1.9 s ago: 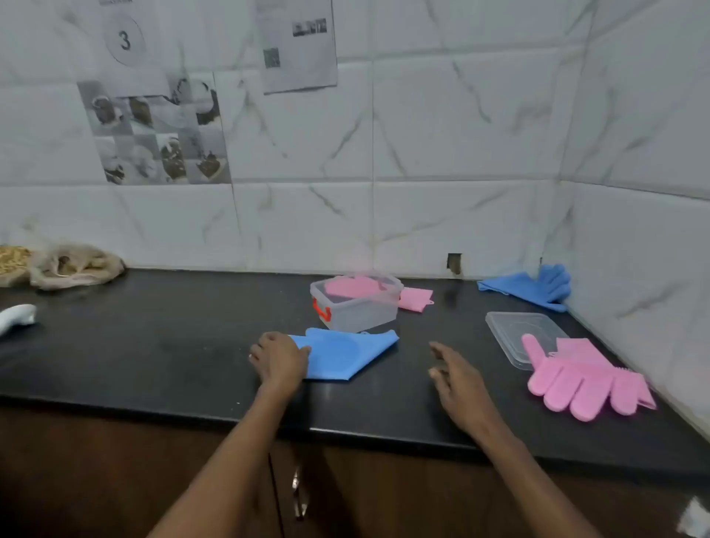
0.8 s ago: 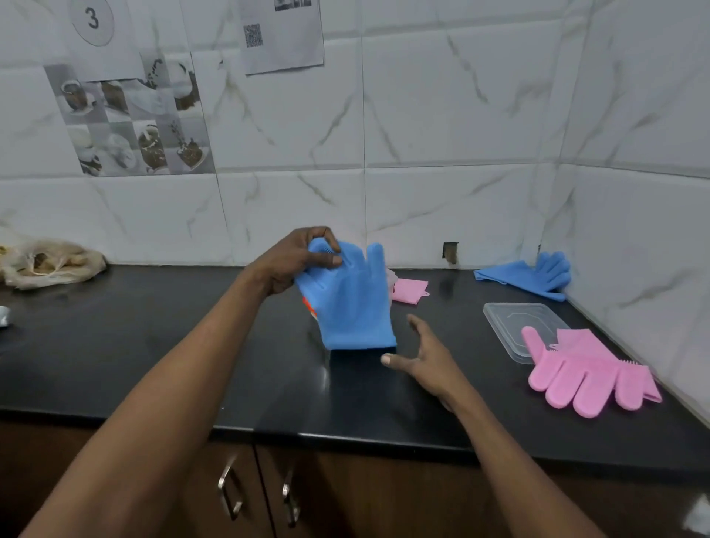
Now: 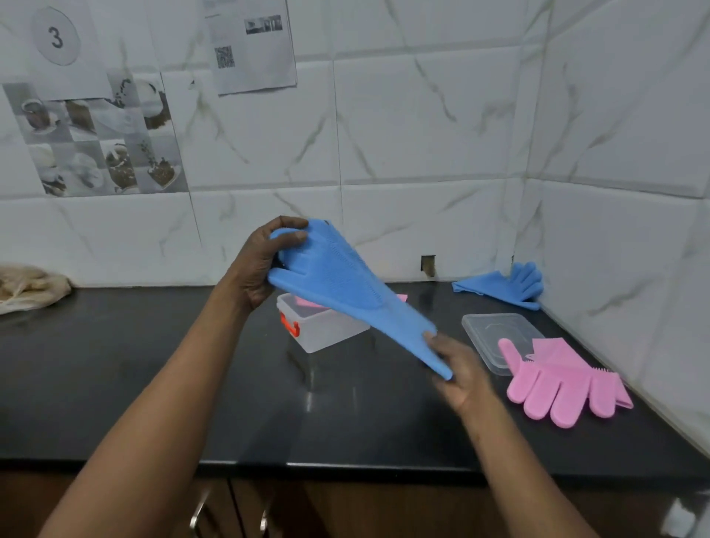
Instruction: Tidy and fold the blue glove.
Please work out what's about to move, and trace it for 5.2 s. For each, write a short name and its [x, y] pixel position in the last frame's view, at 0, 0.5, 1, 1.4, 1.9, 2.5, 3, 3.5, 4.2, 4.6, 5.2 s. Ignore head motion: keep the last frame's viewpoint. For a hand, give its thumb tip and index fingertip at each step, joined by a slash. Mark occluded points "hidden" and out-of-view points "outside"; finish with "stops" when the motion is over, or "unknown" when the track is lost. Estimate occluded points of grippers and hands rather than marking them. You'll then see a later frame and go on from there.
blue silicone glove: [353, 291] [354, 386] [351, 388] [354, 394] stops
blue silicone glove: [505, 286] [505, 286] [505, 286] [505, 286] [505, 286] [505, 286] [481, 275] [429, 263] [371, 296] [385, 321] [405, 320]
left hand: [306, 238]/[307, 228] [285, 373]/[270, 357] [271, 365]/[262, 357] [326, 388]/[326, 373] [312, 388]/[319, 387] [317, 388]/[328, 385] [316, 391]/[328, 378] [329, 376]/[325, 348] [372, 259]/[381, 267] [373, 275]/[383, 278] [352, 289]/[333, 294]
right hand: [422, 339]/[415, 334] [434, 367]/[439, 366] [438, 361]/[441, 364] [421, 367]/[414, 370] [425, 349]/[416, 349] [514, 299]/[502, 295] [497, 275]/[501, 274] [463, 227]/[457, 212] [423, 261]/[419, 253] [413, 262]/[418, 289] [400, 279]/[396, 261]

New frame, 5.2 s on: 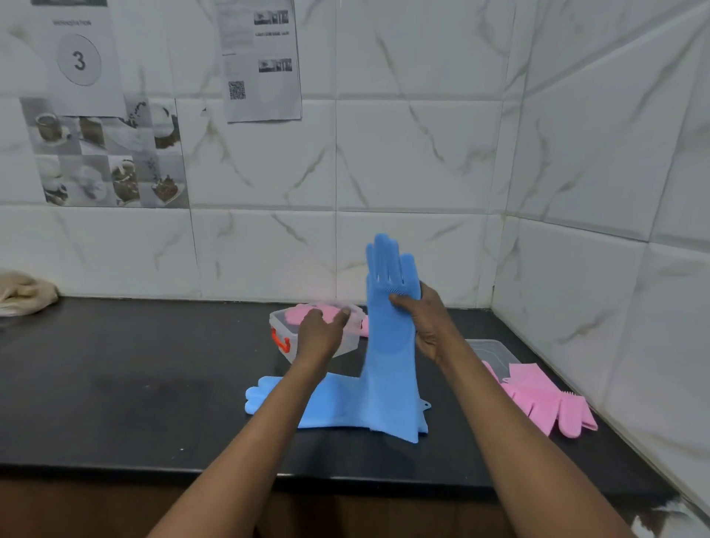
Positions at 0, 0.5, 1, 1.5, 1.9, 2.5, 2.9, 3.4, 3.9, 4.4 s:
blue silicone glove: [336, 402] [336, 402] [336, 402] [336, 402] [336, 402] [336, 402] [336, 402] [336, 402] [342, 420] [350, 426]
blue silicone glove: [392, 338] [340, 331] [348, 392] [343, 386] [344, 399] [340, 398] [344, 397] [344, 397] [346, 394] [365, 399]
left hand: [343, 307]/[325, 312] [314, 309]/[319, 307] [255, 337]/[299, 362] [280, 372]/[268, 370] [272, 379]/[258, 386] [303, 364]/[304, 356] [329, 398]/[332, 373] [336, 404]/[335, 374] [340, 401]/[341, 373] [375, 411]/[372, 384]
right hand: [389, 299]/[386, 283] [405, 306]/[409, 336] [412, 385]/[417, 386] [410, 373]/[414, 377] [418, 385]/[423, 398] [413, 379]/[415, 390] [418, 382]/[422, 388] [400, 407]/[413, 395] [398, 401]/[408, 389] [420, 382]/[417, 351]

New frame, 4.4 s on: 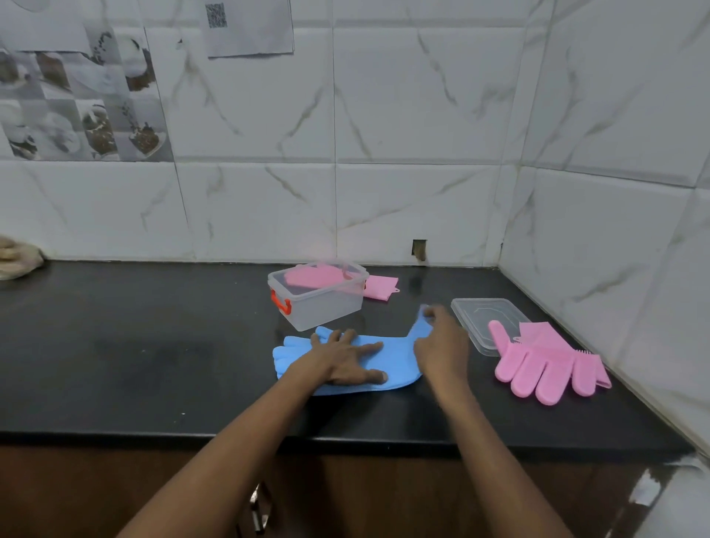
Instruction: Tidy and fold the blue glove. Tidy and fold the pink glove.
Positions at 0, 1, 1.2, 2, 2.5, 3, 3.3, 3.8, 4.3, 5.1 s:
blue silicone glove: [357, 388] [338, 387] [339, 387] [342, 387] [282, 373] [291, 379] [289, 379] [263, 372] [270, 365] [274, 363]
blue silicone glove: [372, 361] [350, 358] [354, 357] [349, 350] [298, 338] [296, 358] [292, 355] [268, 350] [273, 345] [282, 341]
pink silicone glove: [546, 361] [546, 361] [546, 361] [546, 361] [546, 361] [546, 361] [546, 361] [546, 361] [546, 361] [531, 367]
left hand: [382, 372]/[378, 345] [336, 332]/[339, 326] [339, 349]/[342, 357] [355, 362]/[349, 351] [305, 301]/[321, 323] [297, 341]/[296, 325] [289, 334]/[281, 349] [259, 341]/[253, 323] [245, 351]/[272, 329] [317, 337]/[316, 322]
right hand: [429, 343]/[427, 312] [392, 358]/[380, 345] [388, 357]/[396, 342] [372, 356]/[391, 358] [311, 370]/[298, 335] [306, 352]/[313, 329] [299, 358]/[302, 342] [293, 346]/[304, 340] [287, 344]/[293, 336] [508, 331]/[498, 315]

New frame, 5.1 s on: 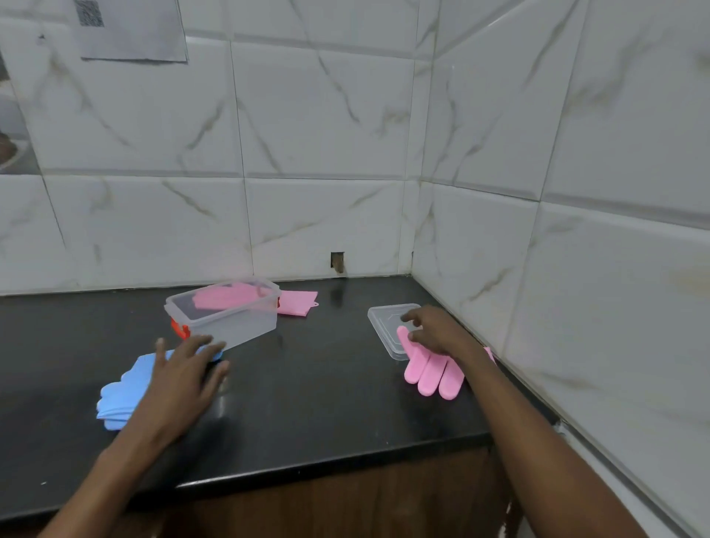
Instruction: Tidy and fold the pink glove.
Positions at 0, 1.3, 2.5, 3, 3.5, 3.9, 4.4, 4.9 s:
pink silicone glove: [435, 366] [320, 298] [310, 323] [306, 376] [311, 380] stops
clear plastic lid: [394, 327] [394, 327] [394, 327] [394, 327] [408, 328] [418, 321] [408, 320] [408, 320]
left hand: [222, 365]/[221, 348] [308, 225]/[307, 222] [240, 302]/[240, 294] [228, 370]/[217, 359] [284, 389]/[284, 362] [289, 392]/[287, 361] [269, 373]/[274, 364] [262, 371]/[269, 369]
right hand: [414, 334]/[406, 321] [350, 256]/[356, 261] [378, 311]/[382, 312] [378, 361]/[389, 347] [399, 346]/[397, 349] [415, 341]/[414, 349] [328, 327]/[326, 317] [306, 309]/[305, 308]

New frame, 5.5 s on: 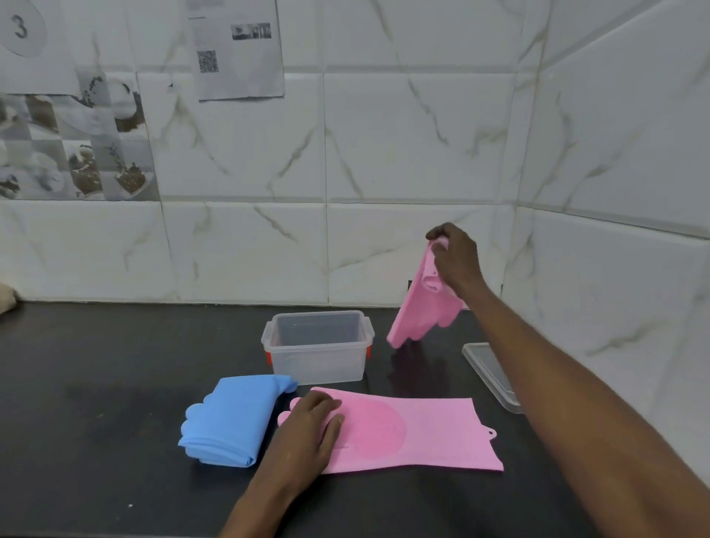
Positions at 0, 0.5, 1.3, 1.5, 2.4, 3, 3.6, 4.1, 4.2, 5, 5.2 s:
pink silicone glove: [427, 297] [462, 325] [425, 327] [363, 333] [423, 358] [369, 333] [382, 322] [383, 391] [382, 418] [383, 424] [384, 426]
clear plastic box with red clips: [318, 346] [321, 341] [297, 396] stops
left hand: [340, 415]/[344, 397] [304, 351]/[306, 345] [319, 314]/[375, 331] [336, 297]/[356, 295] [364, 282]/[363, 291] [338, 307]/[366, 302] [336, 303]/[358, 294] [308, 335]/[321, 361] [317, 388]/[316, 387] [293, 401]/[293, 389] [290, 396]/[291, 392]
right hand: [443, 247]/[429, 237] [509, 255]/[485, 239] [464, 292]/[447, 292] [452, 421]/[435, 428] [433, 284]/[438, 285] [392, 321]/[389, 316] [463, 337]/[459, 328] [453, 371]/[464, 358] [447, 397]/[457, 384] [462, 420]/[464, 418] [465, 421]/[465, 411]

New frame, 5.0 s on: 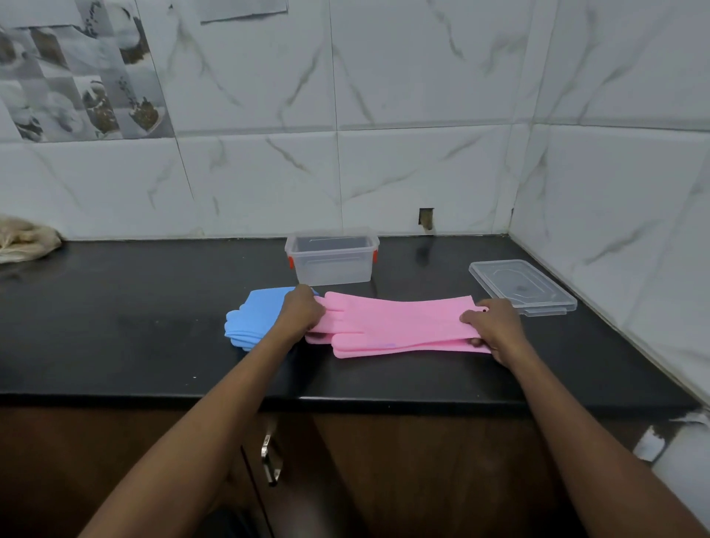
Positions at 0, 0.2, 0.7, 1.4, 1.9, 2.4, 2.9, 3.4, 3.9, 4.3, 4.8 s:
pink silicone glove: [399, 348] [399, 348] [399, 348] [399, 348] [399, 348] [400, 332] [390, 334] [394, 333] [354, 343] [368, 343] [382, 342]
left hand: [315, 307]/[315, 299] [313, 303]/[313, 301] [316, 308]/[321, 301] [329, 301]/[328, 296] [410, 349]/[423, 330] [411, 353]/[425, 337] [410, 355]/[426, 340] [411, 357]/[429, 341] [343, 287]/[363, 300] [382, 319]/[392, 309] [385, 331]/[382, 325]
right hand: [464, 319]/[466, 318] [466, 319]/[467, 312] [471, 312]/[481, 324] [495, 322]/[494, 316] [463, 333]/[489, 335] [434, 304]/[469, 310] [450, 328]/[471, 318] [450, 330]/[501, 325] [406, 334]/[391, 306] [410, 344]/[384, 313] [432, 325]/[435, 329]

